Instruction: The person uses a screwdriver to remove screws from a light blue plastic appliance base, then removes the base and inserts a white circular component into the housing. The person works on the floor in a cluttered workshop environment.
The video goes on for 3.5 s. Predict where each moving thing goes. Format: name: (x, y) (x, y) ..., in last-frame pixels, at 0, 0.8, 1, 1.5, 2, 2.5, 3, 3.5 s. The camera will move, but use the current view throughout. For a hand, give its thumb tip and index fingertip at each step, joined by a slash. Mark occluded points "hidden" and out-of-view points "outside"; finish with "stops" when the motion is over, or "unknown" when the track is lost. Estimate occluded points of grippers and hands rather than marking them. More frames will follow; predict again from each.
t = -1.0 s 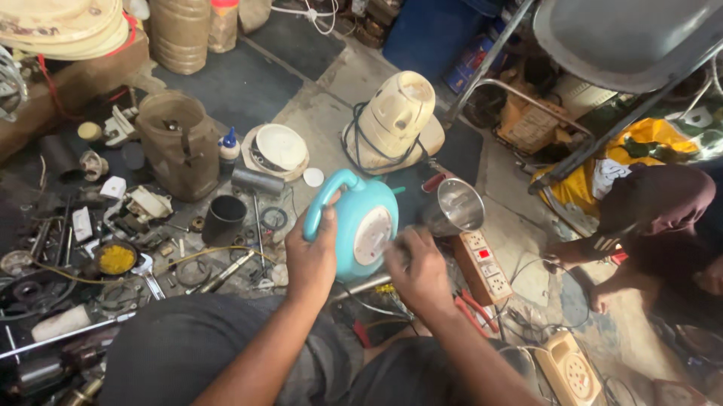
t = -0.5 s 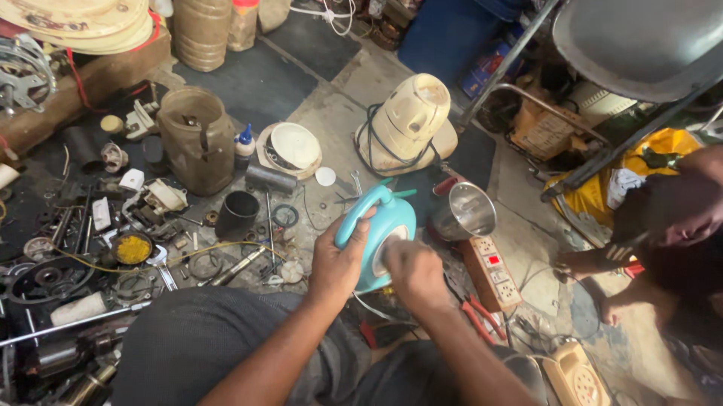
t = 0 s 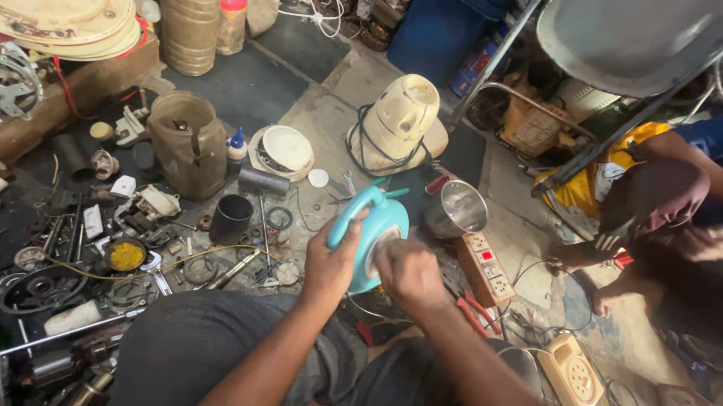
right hand: (373, 256)/(384, 255) (384, 258)/(394, 251) (383, 247)/(389, 255) (378, 262)/(387, 256) (379, 250)/(386, 252) (377, 240)/(386, 247) (376, 248)/(385, 252) (381, 243)/(378, 248)

